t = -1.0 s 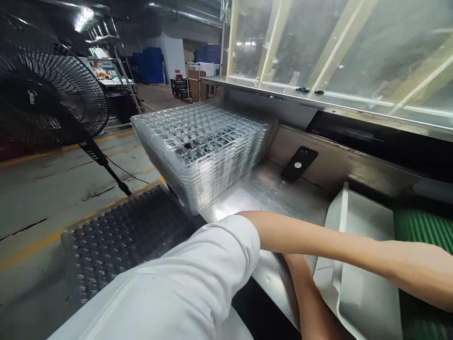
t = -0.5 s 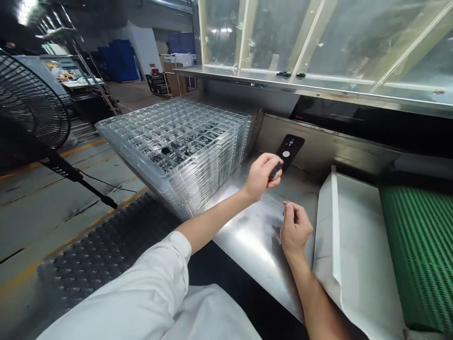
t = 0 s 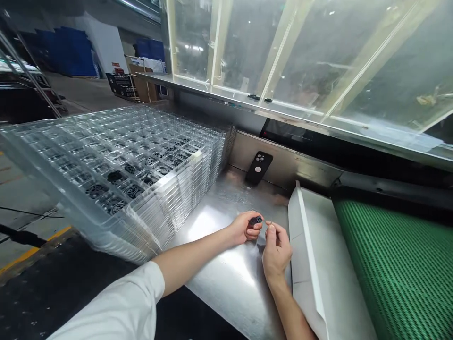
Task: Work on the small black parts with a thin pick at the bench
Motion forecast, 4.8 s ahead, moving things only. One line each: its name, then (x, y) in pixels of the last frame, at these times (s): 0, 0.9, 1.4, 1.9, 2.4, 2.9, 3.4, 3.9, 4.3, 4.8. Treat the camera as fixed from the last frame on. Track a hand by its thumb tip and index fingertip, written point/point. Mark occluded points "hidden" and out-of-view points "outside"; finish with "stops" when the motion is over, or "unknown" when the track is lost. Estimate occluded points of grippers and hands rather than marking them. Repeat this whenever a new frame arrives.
thin metal pick: (269, 225) (272, 234) (270, 233) (271, 233) (271, 233) (272, 234) (273, 234) (267, 226) stops
small black plastic parts: (255, 221) (256, 234) (260, 227) (262, 225) (261, 226) (265, 226) (265, 225) (262, 216) stops
left hand: (263, 216)/(261, 220) (274, 225)/(267, 226) (270, 222)/(266, 221) (268, 222)/(266, 221) (269, 223)/(268, 224) (269, 224)/(268, 223) (269, 225)/(267, 223) (266, 218)/(264, 214) stops
right hand: (271, 226)/(266, 224) (269, 229)/(264, 231) (264, 226)/(261, 229) stops

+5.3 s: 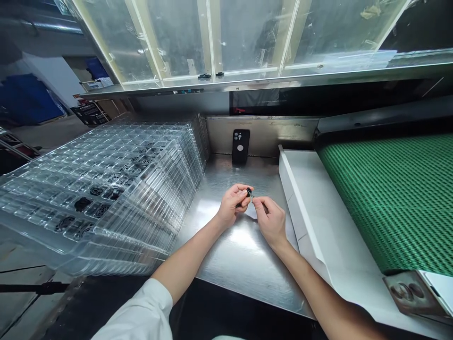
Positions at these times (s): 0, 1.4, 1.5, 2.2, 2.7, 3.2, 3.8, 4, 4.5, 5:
thin metal pick: (256, 200) (264, 204) (264, 204) (248, 211) (253, 209) (262, 205) (263, 204) (265, 206) stops
small black plastic parts: (249, 192) (255, 199) (255, 199) (237, 201) (239, 199) (248, 204) (253, 200) stops
left hand: (249, 191)/(251, 190) (258, 195)/(256, 197) (259, 195)/(256, 198) (235, 193)/(236, 196) (240, 190)/(239, 195) (253, 192)/(251, 204) (256, 194)/(254, 199) (257, 195)/(255, 200) (260, 201)/(255, 199) (256, 196)/(254, 198)
right hand: (254, 200)/(252, 206) (256, 199)/(256, 208) (257, 199)/(257, 209) (244, 210)/(240, 206) (248, 207)/(242, 202) (254, 201)/(252, 198) (254, 199)/(255, 196) (256, 199)/(256, 195) stops

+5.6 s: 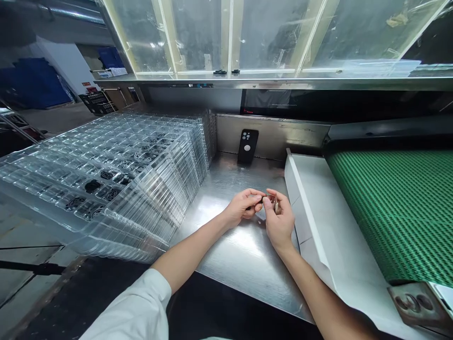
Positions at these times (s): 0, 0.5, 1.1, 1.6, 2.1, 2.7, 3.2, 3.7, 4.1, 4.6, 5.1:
thin metal pick: (275, 205) (270, 203) (273, 203) (275, 203) (273, 203) (272, 201) (265, 201) stops
small black plastic parts: (263, 199) (260, 197) (261, 200) (261, 199) (261, 199) (257, 195) stops
left hand: (264, 197)/(263, 197) (264, 196)/(260, 196) (264, 199)/(263, 197) (265, 198)/(264, 197) (264, 198)/(261, 196) (261, 194)/(259, 192) stops
right hand: (265, 198)/(267, 192) (262, 198)/(262, 194) (265, 199)/(261, 194) (266, 200)/(260, 195) (266, 200)/(259, 195) (267, 199)/(265, 193) (263, 199)/(257, 207) stops

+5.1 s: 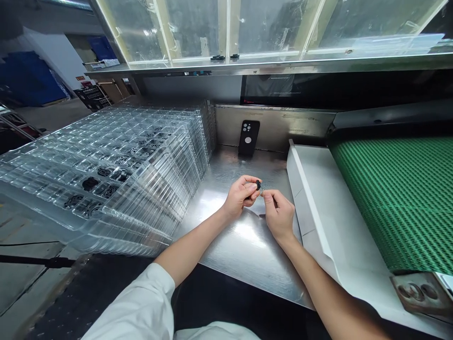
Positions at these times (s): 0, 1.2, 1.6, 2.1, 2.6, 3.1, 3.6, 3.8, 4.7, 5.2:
thin metal pick: (266, 195) (271, 197) (273, 196) (272, 196) (271, 196) (264, 201) (264, 199) (263, 201) (258, 201) (256, 202)
small black plastic parts: (258, 185) (261, 189) (263, 196) hidden hidden hidden hidden hidden (165, 139) (162, 137)
left hand: (260, 185)/(258, 183) (262, 187)/(262, 186) (266, 196)/(262, 193) (263, 185)/(259, 193) (257, 233)/(233, 239) (124, 146)/(101, 167) (167, 118)/(159, 125) (177, 125)/(172, 128) (158, 140)/(161, 143) (160, 139)/(157, 139)

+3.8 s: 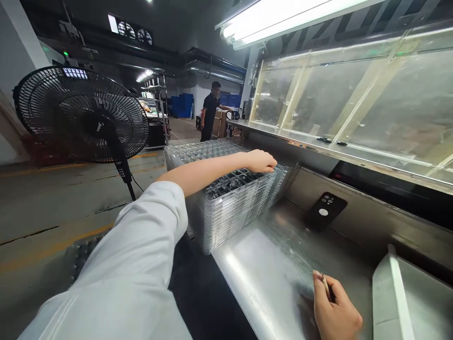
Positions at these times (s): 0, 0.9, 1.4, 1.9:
thin metal pick: (326, 285) (318, 282) (315, 281) (313, 280)
small black plastic parts: hidden (259, 176) (259, 174) (262, 163)
left hand: (271, 171)/(266, 171) (255, 174)/(254, 176) (258, 175)/(253, 173) (260, 168)/(260, 168)
right hand: (315, 274)/(317, 282) (309, 273)/(311, 281) (306, 273)/(308, 280) (304, 274)/(306, 281)

